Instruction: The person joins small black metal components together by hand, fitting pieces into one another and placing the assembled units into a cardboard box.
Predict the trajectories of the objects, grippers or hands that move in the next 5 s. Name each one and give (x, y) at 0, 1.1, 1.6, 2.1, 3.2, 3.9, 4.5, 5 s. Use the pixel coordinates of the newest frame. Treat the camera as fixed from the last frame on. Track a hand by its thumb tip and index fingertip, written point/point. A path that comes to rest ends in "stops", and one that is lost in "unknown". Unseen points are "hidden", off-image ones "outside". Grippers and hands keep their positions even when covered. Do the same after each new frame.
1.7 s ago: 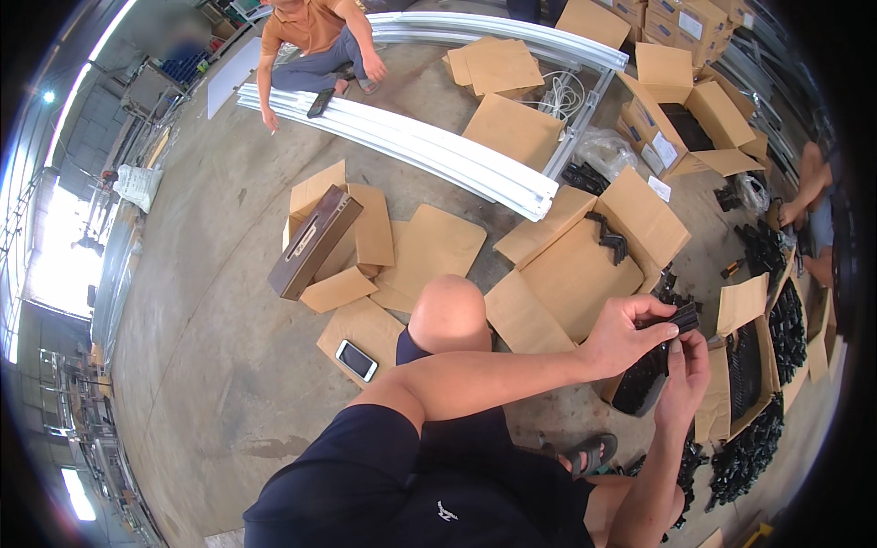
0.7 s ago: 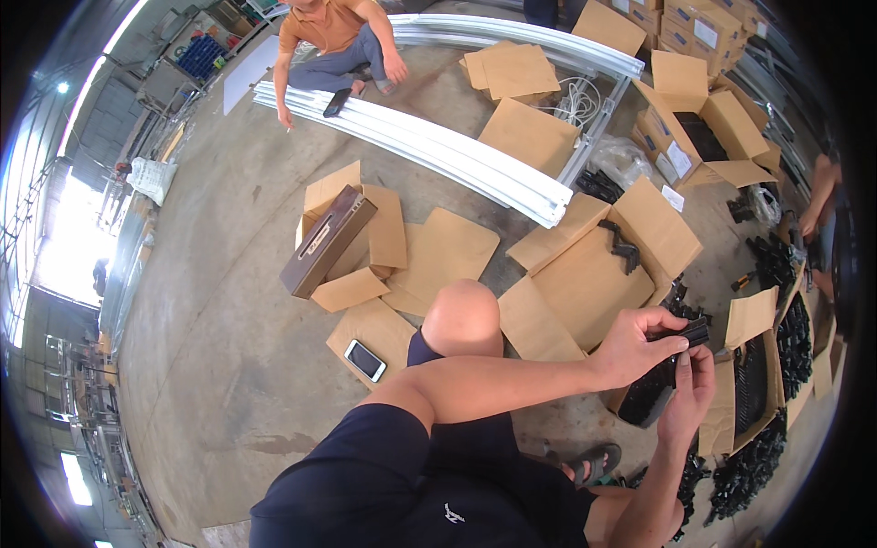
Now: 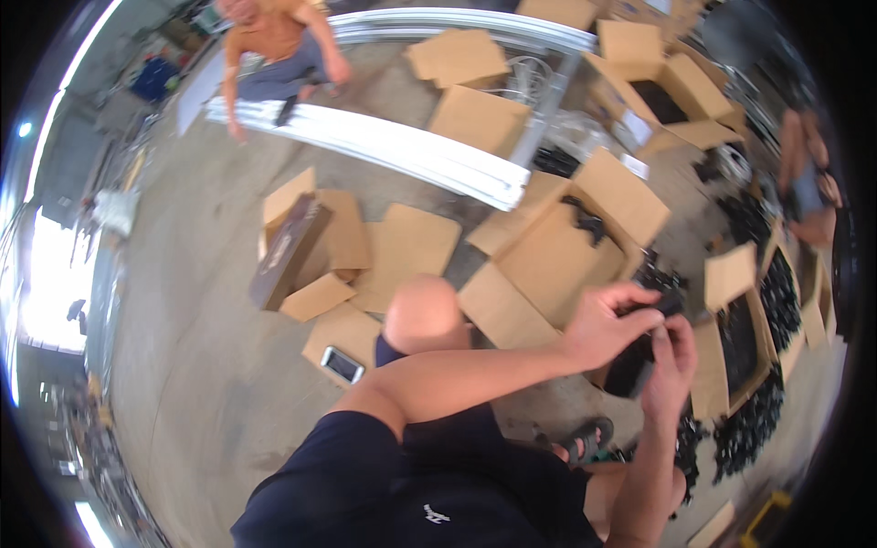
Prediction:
assembled black metal pipe joint: (662, 307) (653, 305) (652, 304) (654, 302) (774, 465) hidden hidden hidden
left hand: (652, 318)/(655, 300) (638, 314)/(643, 296) (645, 314)/(648, 300) (646, 312)/(650, 296) (647, 299)/(648, 289) (644, 327)/(641, 323) (639, 276)/(647, 269) (595, 251)/(601, 257)
right hand: (662, 326)/(659, 327) (647, 328)/(648, 327) (657, 324)/(654, 330) (657, 324)/(655, 322) (770, 485)/(777, 478) outside (731, 387)/(731, 381) (655, 296)/(661, 294)

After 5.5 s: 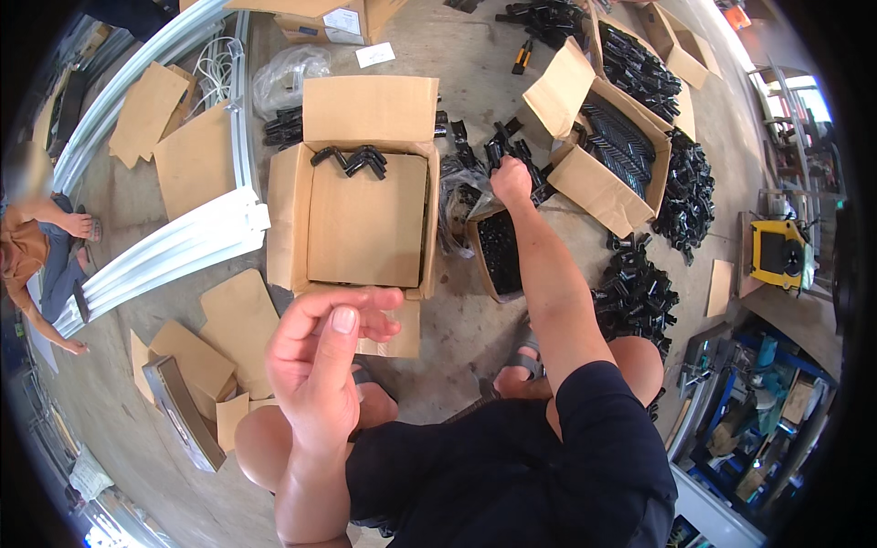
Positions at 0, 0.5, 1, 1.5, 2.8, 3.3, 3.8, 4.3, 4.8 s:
black metal clamp half: (499, 153) (378, 165) (355, 173) (322, 272) (410, 289) (416, 304) (440, 295) (430, 297) (452, 311)
black metal clamp half: hidden hidden hidden (332, 284) (501, 306) (512, 285) (522, 278) (522, 294) (531, 303)
left hand: (343, 310)/(362, 297) (197, 361)/(249, 348) (187, 339)/(228, 319) (371, 292)/(379, 253) (460, 313)/(464, 277) (463, 323)/(467, 281) (486, 327)/(492, 296) (475, 333)/(484, 297) (500, 351)/(512, 310)
right hand: (496, 171)/(503, 164) (387, 174)/(396, 165) (364, 184)/(379, 185) (377, 318)/(388, 299) (511, 322)/(519, 292) (476, 341)/(478, 295) (468, 341)/(481, 297) (466, 348)/(479, 307) (471, 353)/(480, 320)

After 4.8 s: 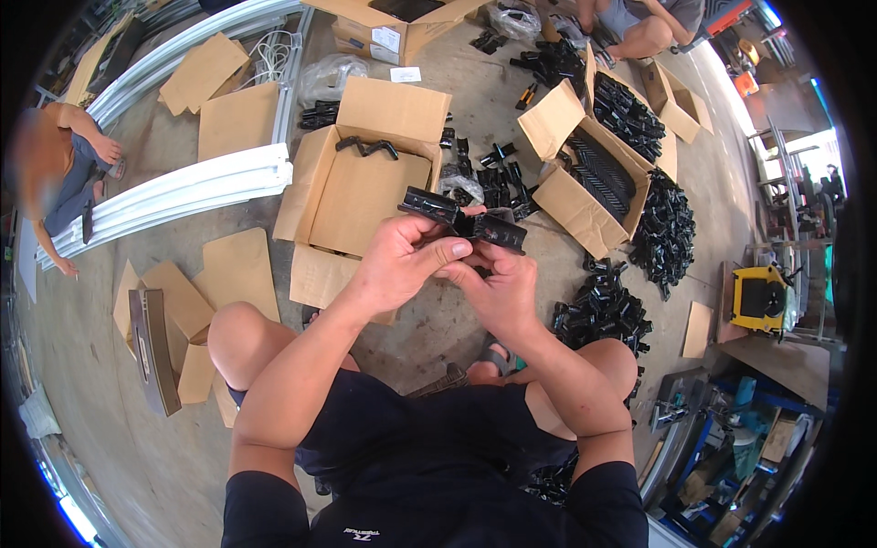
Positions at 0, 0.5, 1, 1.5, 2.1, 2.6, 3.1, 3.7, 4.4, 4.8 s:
black metal clamp half: (432, 208) (432, 207) (453, 203) (413, 210) (412, 205) (430, 222) (440, 232) (437, 239) (406, 216) (364, 160)
black metal clamp half: (496, 230) (490, 241) (456, 232) (425, 185) (429, 183) hidden hidden hidden (416, 184) (419, 193)
left hand: (465, 244)/(478, 221) (456, 253)/(462, 223) (467, 255)/(452, 178) (426, 227)/(401, 173) (409, 226)/(398, 157) (425, 237)/(411, 168) (430, 250)/(422, 185) (435, 253)/(431, 187) (418, 225)/(409, 204) (377, 194)/(370, 182)
right hand: (443, 268)/(453, 242) (475, 275)/(483, 213) (471, 240)/(475, 218) (490, 227)/(491, 224) (486, 234)/(492, 232) (498, 218)/(496, 197) (461, 252)/(454, 239) (460, 246)/(453, 234) (504, 205)/(508, 201) (445, 231)/(448, 230)

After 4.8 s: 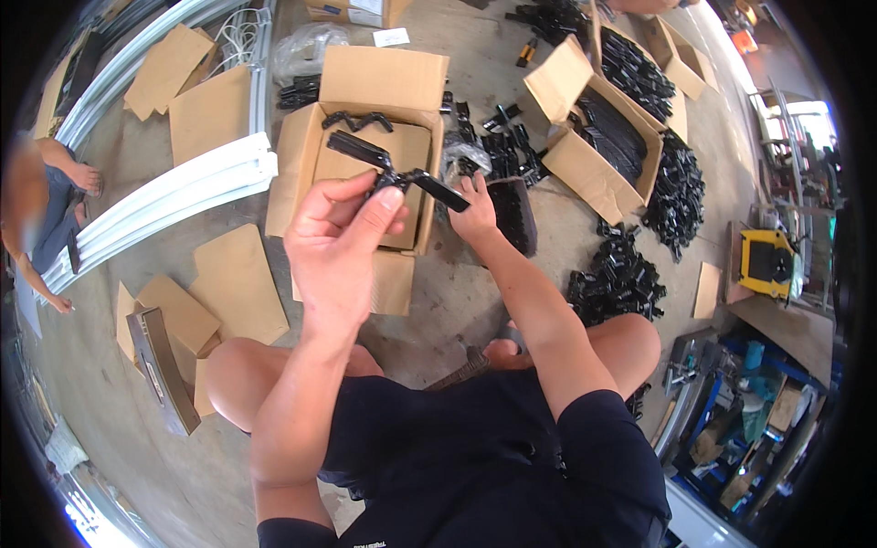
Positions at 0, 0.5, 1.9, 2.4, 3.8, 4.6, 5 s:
black metal clamp half: (364, 155) (323, 147) (303, 177) (304, 161) (380, 121) (376, 115) (366, 113)
black metal clamp half: (437, 190) (400, 161) (388, 176) (394, 160) (452, 134) (449, 129) (442, 125)
left hand: (386, 195)/(375, 180) (340, 177)/(340, 165) (329, 207)/(318, 194) (337, 195)/(332, 185) (405, 155)/(395, 151) (401, 152)/(393, 150) (391, 150)/(383, 148)
right hand: (453, 204)/(455, 202) (449, 209)/(455, 207) (373, 192)/(372, 182) (381, 186)/(377, 177) (454, 145)/(440, 146) (448, 143)/(431, 140) (445, 132)/(425, 137)

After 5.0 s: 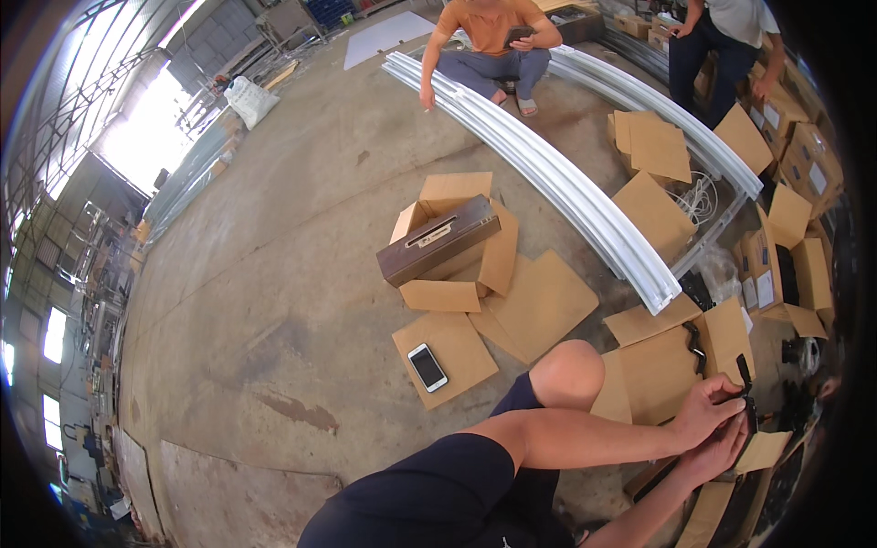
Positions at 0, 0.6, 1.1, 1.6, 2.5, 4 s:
black metal clamp half: (744, 375) (744, 372) (744, 375) (745, 377) (741, 377) (716, 458)
black metal clamp half: (751, 415) (754, 413) (753, 415) (752, 417) (748, 420) (707, 488)
left hand: (739, 402)/(736, 397) (739, 401)/(737, 395) (738, 403)/(736, 396) (738, 405)/(735, 399) (737, 404)/(736, 399) (699, 485)/(733, 445)
right hand: (744, 418)/(737, 409) (743, 418)/(740, 405) (743, 416)/(738, 408) (740, 419)/(740, 410) (745, 446)/(753, 431) (704, 493)/(710, 484)

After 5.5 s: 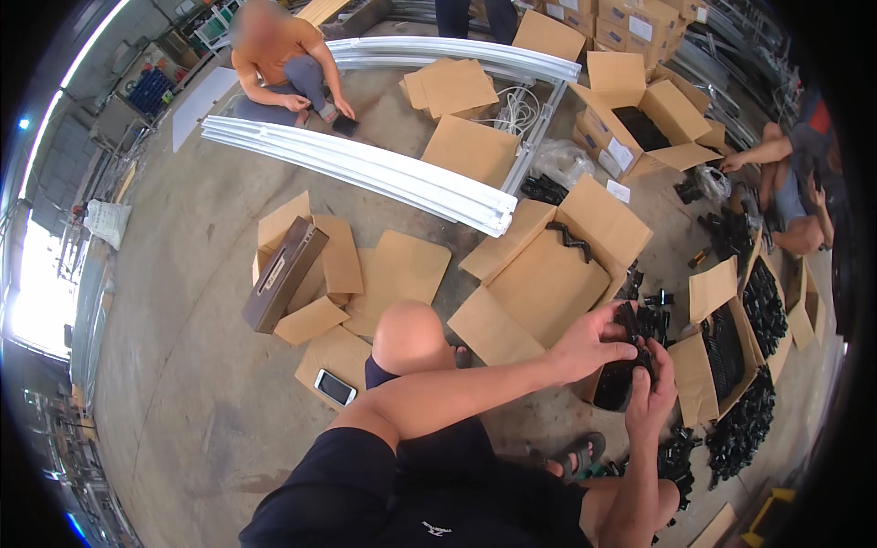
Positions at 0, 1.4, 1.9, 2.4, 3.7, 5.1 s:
black metal clamp half: (628, 325) (581, 284) (589, 278) (612, 308) (623, 367) (639, 368)
black metal clamp half: (644, 362) (610, 319) (609, 320) (618, 352) (621, 399) (663, 392)
black metal clamp half: hidden (632, 289) (666, 291) (634, 323) (630, 350) (657, 370)
left hand: (632, 352)/(636, 304) (576, 278)/(584, 278) (589, 278)/(597, 275) (614, 326)/(623, 315) (618, 370)/(632, 351) (626, 386)/(637, 359)
right hand: (641, 367)/(652, 342) (626, 300)/(636, 299) (651, 298)/(657, 294) (643, 349)/(649, 328) (625, 393)/(653, 364) (643, 384)/(661, 362)

